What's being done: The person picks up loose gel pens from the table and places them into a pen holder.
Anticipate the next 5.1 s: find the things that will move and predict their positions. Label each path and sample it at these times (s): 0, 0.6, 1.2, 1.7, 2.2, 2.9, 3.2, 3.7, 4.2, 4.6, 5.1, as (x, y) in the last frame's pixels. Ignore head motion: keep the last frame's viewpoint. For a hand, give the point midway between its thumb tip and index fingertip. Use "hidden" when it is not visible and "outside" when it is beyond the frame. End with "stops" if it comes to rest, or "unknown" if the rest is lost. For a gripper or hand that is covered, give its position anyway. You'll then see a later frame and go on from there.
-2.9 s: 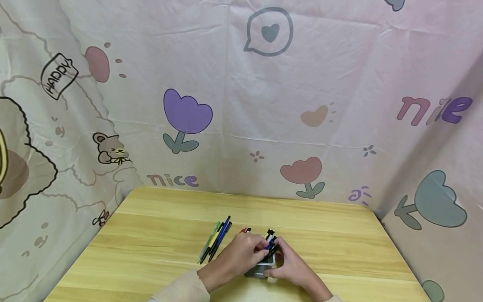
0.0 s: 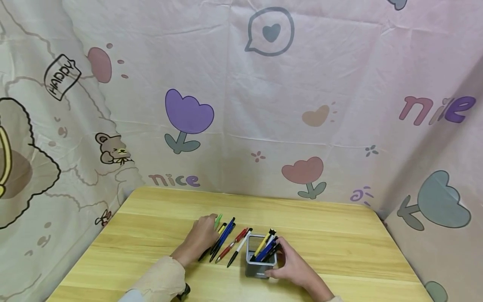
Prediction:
green gel pen: (217, 222) (228, 218) (247, 221) (257, 229) (267, 237) (269, 248) (269, 250) stops
left hand: (209, 228) (226, 218) (248, 221) (258, 229) (264, 244) (265, 255) (264, 256) (267, 257) (258, 240) (238, 225) (218, 226)

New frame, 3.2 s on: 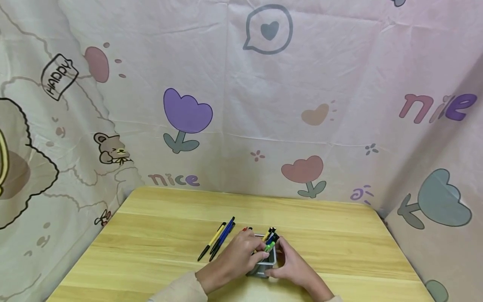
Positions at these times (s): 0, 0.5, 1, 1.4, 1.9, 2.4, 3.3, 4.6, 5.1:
yellow gel pen: (212, 242) (212, 242) (212, 242) (217, 233) (220, 227) (222, 224) (223, 224) (253, 228) (265, 235)
left hand: (263, 256) (266, 257) (257, 239) (237, 224) (218, 226) (214, 231) (217, 225) (255, 224) (265, 231)

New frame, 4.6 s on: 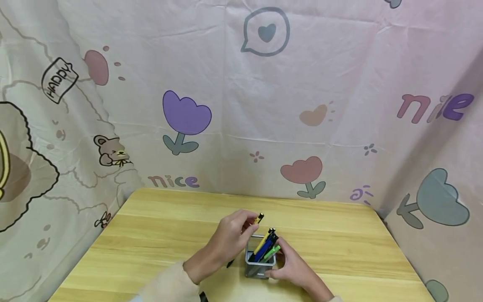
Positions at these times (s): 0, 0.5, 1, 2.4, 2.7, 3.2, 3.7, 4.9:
yellow gel pen: (252, 228) (264, 235) (269, 250) (271, 255) stops
left hand: (254, 225) (264, 232) (269, 247) (266, 250) (253, 230) (230, 220) (222, 226) (218, 227)

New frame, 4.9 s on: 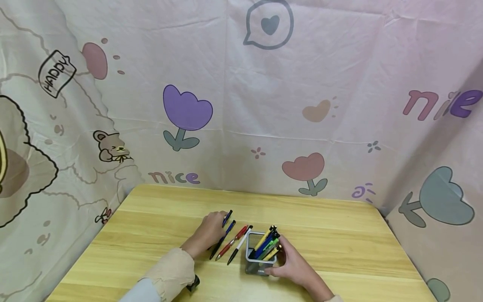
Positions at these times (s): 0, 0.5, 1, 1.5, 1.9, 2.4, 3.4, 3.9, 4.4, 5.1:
blue gel pen with black grip: (226, 220) (232, 215) (243, 216) (255, 227) (266, 234) (270, 245) (271, 250) stops
dark blue gel pen: (223, 239) (223, 239) (223, 239) (223, 239) (223, 239) (223, 239) (223, 239) (223, 239) (227, 233) (229, 229)
left hand: (219, 224) (228, 217) (242, 215) (258, 219) (267, 229) (271, 245) (266, 254) (264, 242) (242, 222) (223, 228)

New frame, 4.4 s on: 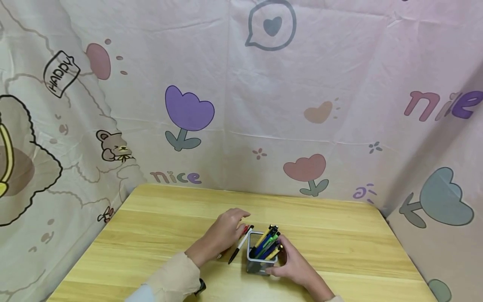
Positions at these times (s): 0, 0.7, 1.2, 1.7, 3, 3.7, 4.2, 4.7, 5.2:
dark blue gel pen: (228, 233) (231, 228) (231, 228) (229, 226) (256, 225) (269, 237) (269, 245) (274, 246) (274, 254)
left hand: (243, 222) (225, 228) (223, 233) (223, 229) (259, 220) (269, 238) (268, 249) (268, 254) (269, 248)

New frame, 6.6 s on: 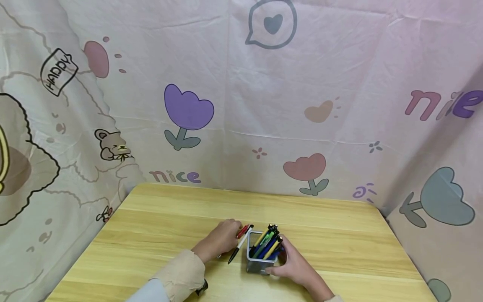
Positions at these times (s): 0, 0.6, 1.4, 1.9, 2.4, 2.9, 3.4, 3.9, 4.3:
red gel pen: (241, 232) (237, 227) (247, 215) (262, 223) (269, 237) (274, 243) (275, 246) stops
left hand: (232, 240) (232, 229) (245, 218) (262, 220) (270, 234) (270, 249) (269, 254) stops

